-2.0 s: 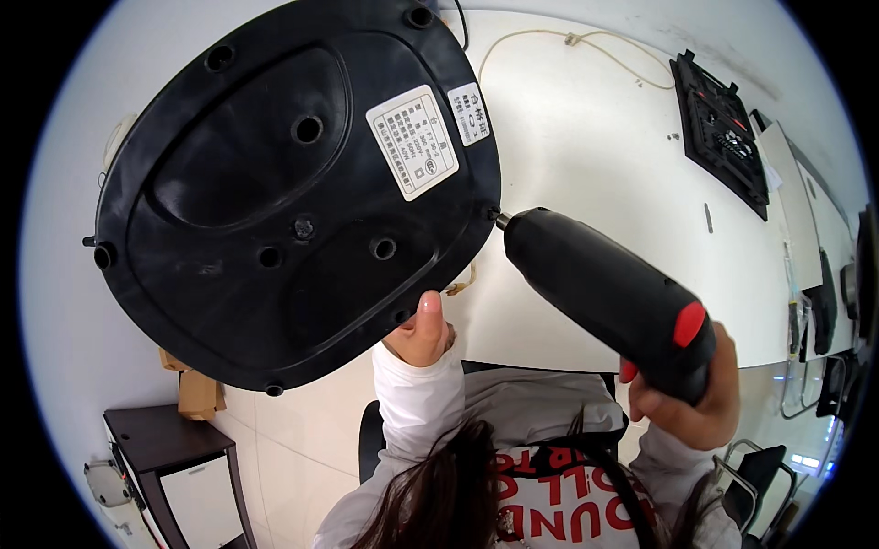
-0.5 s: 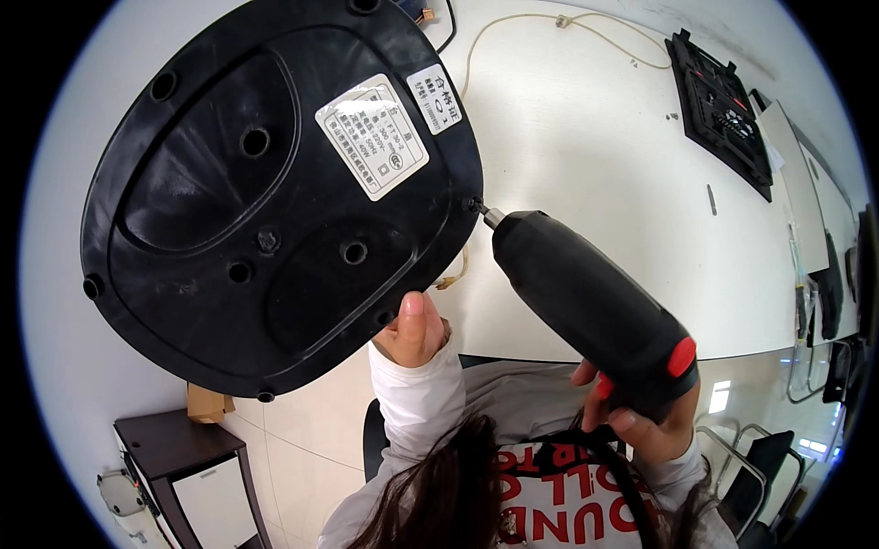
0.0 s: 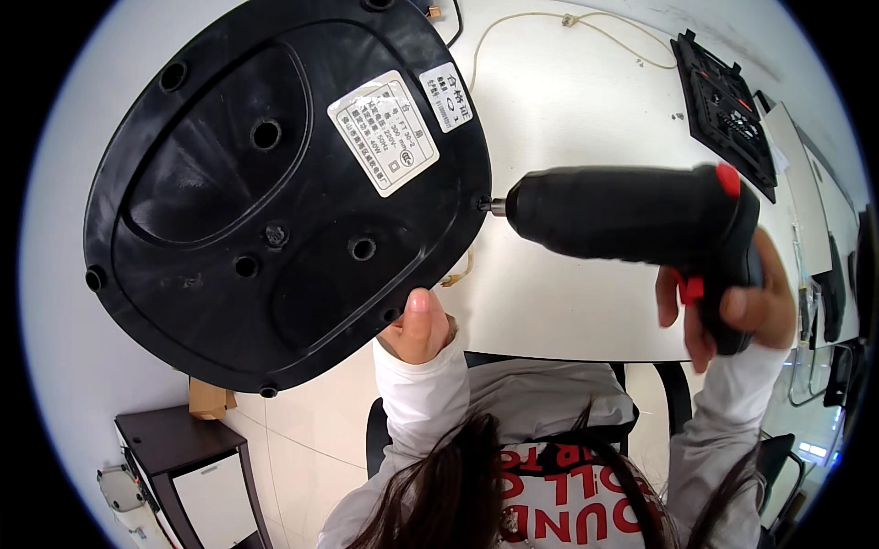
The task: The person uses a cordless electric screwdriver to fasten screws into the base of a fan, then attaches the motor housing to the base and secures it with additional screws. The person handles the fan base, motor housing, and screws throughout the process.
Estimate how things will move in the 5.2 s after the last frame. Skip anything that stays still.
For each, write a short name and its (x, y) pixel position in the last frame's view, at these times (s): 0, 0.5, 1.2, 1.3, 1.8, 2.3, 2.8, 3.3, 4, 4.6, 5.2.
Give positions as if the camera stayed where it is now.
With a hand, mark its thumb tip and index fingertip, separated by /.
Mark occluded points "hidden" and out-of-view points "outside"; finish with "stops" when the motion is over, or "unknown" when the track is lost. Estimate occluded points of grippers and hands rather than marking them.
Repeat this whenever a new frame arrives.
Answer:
white desk fan with black-bottomed base: (288, 189) (291, 191) (284, 194) (283, 193) (285, 196) (284, 197) (284, 197) (284, 196) (205, 178) (218, 171) (255, 201)
black and red cordless screwdriver: (639, 220) (639, 214) (602, 305) (635, 285) (620, 286) (612, 275) (579, 312) (573, 318) (653, 291) (614, 267) (600, 290)
left hand: (413, 317)/(395, 258) (419, 308)/(375, 251) (385, 299)/(348, 244) (386, 295)/(345, 241) (389, 292)/(352, 238) (397, 294)/(360, 237) (398, 295)/(366, 241) (392, 294)/(364, 243) (253, 292)/(245, 226) (309, 255)/(273, 215) (378, 290)/(325, 246)
right hand: (717, 295)/(669, 227) (709, 310)/(688, 196) (630, 421)/(642, 312) (663, 404)/(668, 298) (655, 405)/(651, 301) (649, 387)/(640, 292) (578, 417)/(589, 338) (572, 424)/(579, 349) (655, 402)/(621, 329) (638, 407)/(614, 293) (617, 412)/(620, 334)

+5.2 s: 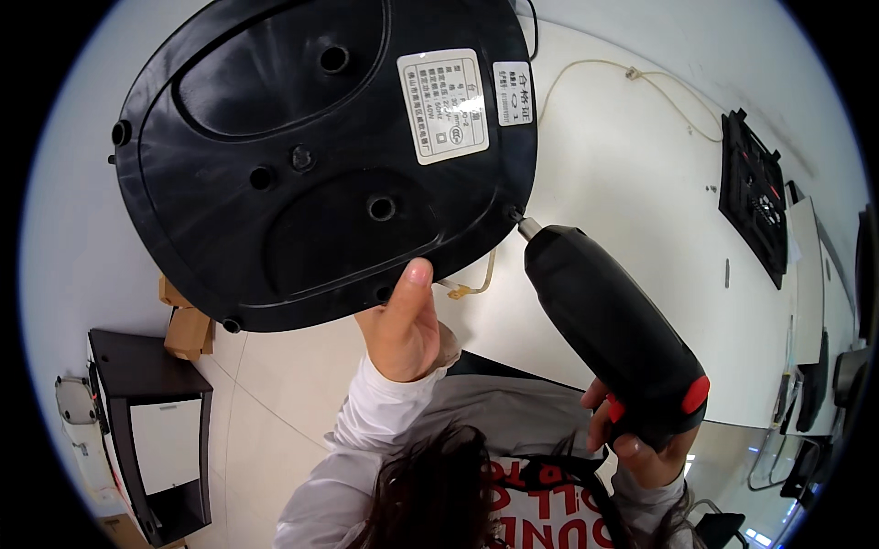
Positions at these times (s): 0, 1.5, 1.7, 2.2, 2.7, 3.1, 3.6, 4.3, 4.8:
white desk fan with black-bottomed base: (324, 154) (318, 140) (311, 150) (357, 167) (381, 182) (382, 184) (386, 181) (365, 174) (361, 172)
black and red cordless screwdriver: (618, 327) (595, 362) (588, 350) (602, 357) (607, 352) (595, 360) (594, 362) (592, 353) (588, 355)
left hand: (421, 274)/(378, 218) (337, 291)/(360, 217) (332, 303)/(350, 240) (415, 307)/(382, 240) (474, 307)/(429, 247) (462, 304)/(429, 241) (456, 305)/(436, 243) (410, 302)/(402, 243) (398, 296)/(398, 241)
right hand: (609, 437)/(624, 370) (592, 459)/(588, 400) (582, 460)/(580, 390) (598, 463)/(613, 386) (598, 442)/(612, 386) (576, 452)/(591, 395) (578, 453)/(585, 401) (584, 444)/(581, 394) (585, 450)/(578, 401)

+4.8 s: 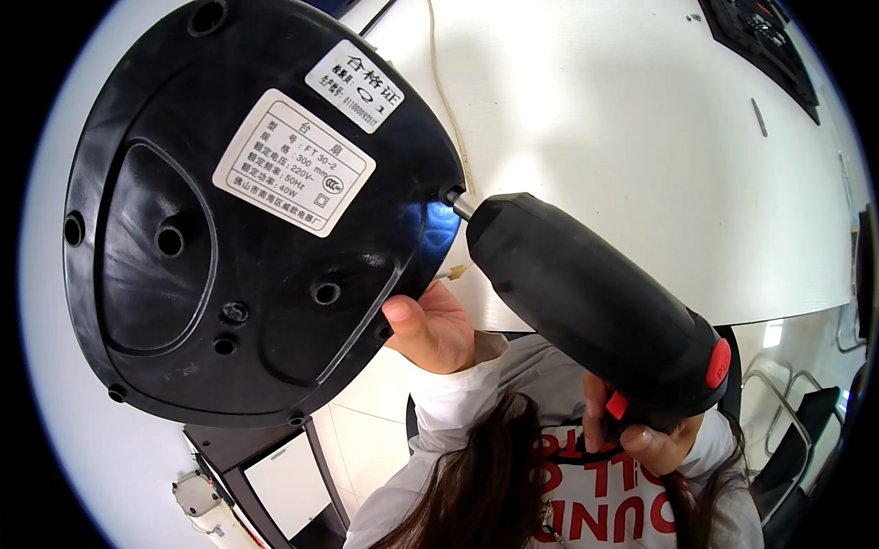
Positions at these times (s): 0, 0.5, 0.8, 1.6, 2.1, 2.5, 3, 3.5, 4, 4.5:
white desk fan with black-bottomed base: (261, 209) (261, 210) (261, 210) hidden hidden (268, 214) (266, 219) (265, 216) (242, 198) (302, 102)
black and red cordless screwdriver: (599, 305) (603, 304) (598, 309) (600, 311) (602, 305) (629, 278) (621, 266) (640, 282) (647, 169) (641, 181)
right hand: (613, 443)/(601, 371) (609, 446)/(604, 371) (602, 451)/(607, 358) (598, 451)/(607, 351) (608, 447)/(609, 353) (663, 413)/(632, 323) (708, 360)/(606, 317) (690, 397)/(627, 319) (660, 229)/(678, 174) (622, 128)/(575, 82)

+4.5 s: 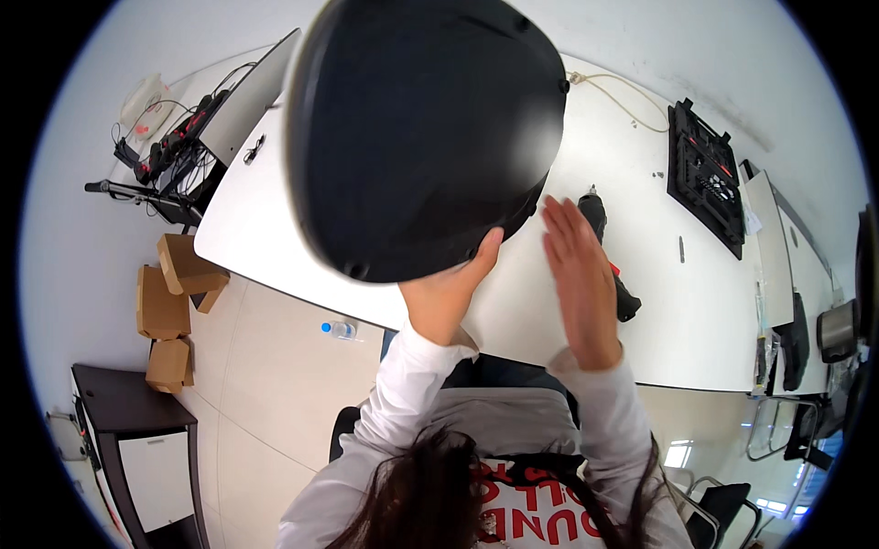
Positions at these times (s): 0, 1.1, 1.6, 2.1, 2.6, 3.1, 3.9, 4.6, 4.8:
white desk fan with black-bottomed base: (426, 137) (559, 137) (511, 116) (370, 92) (283, 95) (205, 143) (241, 201) (326, 235) (309, 227)
left hand: (498, 234)/(476, 210) (545, 209)/(523, 142) (501, 198)/(464, 130) (363, 172)/(322, 98) (299, 180)/(241, 123) (252, 225)/(223, 194) (330, 275)/(314, 268) (396, 279)/(420, 264) (401, 286)/(410, 264)
right hand: (586, 230)/(565, 200) (525, 202)/(503, 183) (501, 201)/(478, 190) (413, 218)/(393, 195) (365, 221)/(353, 180) (428, 245)/(423, 193) (601, 304)/(618, 251) (684, 260)/(696, 253) (694, 256)/(693, 252)

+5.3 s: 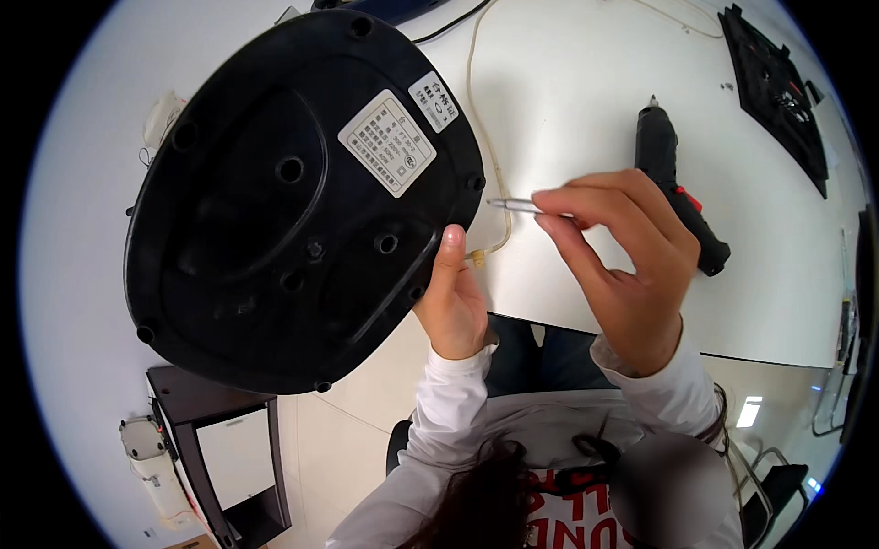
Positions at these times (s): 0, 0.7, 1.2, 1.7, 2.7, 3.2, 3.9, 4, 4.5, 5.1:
long metal screwdriver bit: (519, 206) (499, 191) (498, 181) (505, 189) (495, 190) (509, 186) (501, 191) (499, 190) (502, 186) (505, 180)
left hand: (436, 237)/(439, 210) (438, 236)/(442, 204) (422, 239)/(446, 214) (438, 240)/(454, 219) (422, 245)/(442, 226) (425, 234)/(447, 206) (406, 235)/(437, 211) (406, 233)/(434, 208) (424, 236)/(429, 200) (413, 237)/(442, 212)
right hand: (551, 223)/(556, 202) (531, 213)/(527, 193) (517, 200)/(529, 190) (510, 201)/(511, 184) (507, 219)/(510, 202) (511, 198)/(508, 194) (501, 207)/(510, 195) (498, 205)/(507, 194) (495, 188)/(528, 197) (505, 192)/(508, 180)

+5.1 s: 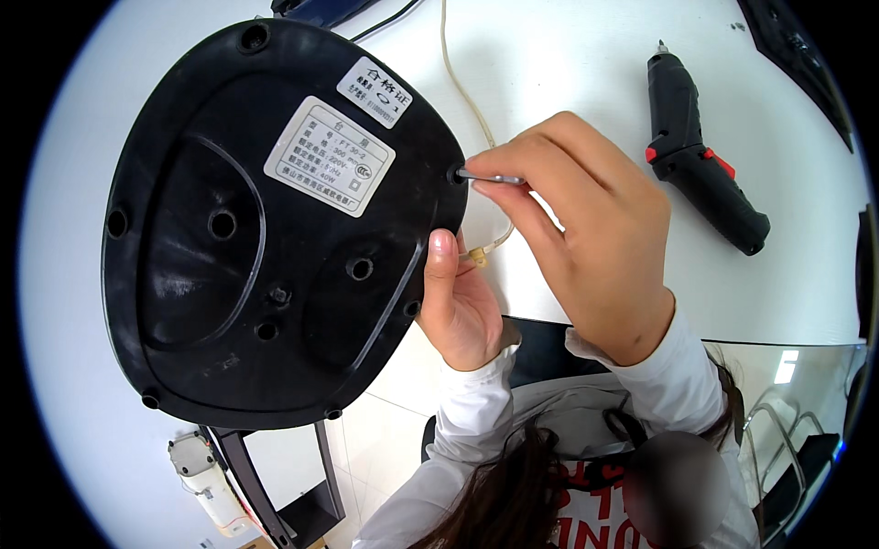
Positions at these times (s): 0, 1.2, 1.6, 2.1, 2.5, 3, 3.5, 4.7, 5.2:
white desk fan with black-bottomed base: (282, 224) (281, 238) (276, 245) (275, 243) (274, 242) (275, 239) (277, 235) (284, 223) (292, 235)
black and red cordless screwdriver: (687, 156) (687, 156) (687, 156) (702, 157) (613, 277) (597, 266) (601, 265) (602, 251) (608, 256)
long metal screwdriver bit: (492, 177) (724, 130) (748, 169) (760, 166) stops
left hand: (409, 244)/(441, 209) (425, 258)/(423, 208) (413, 253)/(402, 201) (406, 256)/(402, 205) (390, 255)/(409, 213) (399, 254)/(412, 210) (402, 254)/(415, 209) (424, 247)/(430, 215) (464, 238)/(417, 215)
right hand: (500, 186)/(500, 173) (716, 135)/(721, 116) (764, 172)/(767, 159) (707, 226)/(722, 144) (634, 367)/(644, 263) (621, 359)/(633, 257) (624, 363)/(637, 258) (618, 357)/(636, 265) (620, 359)/(648, 267)

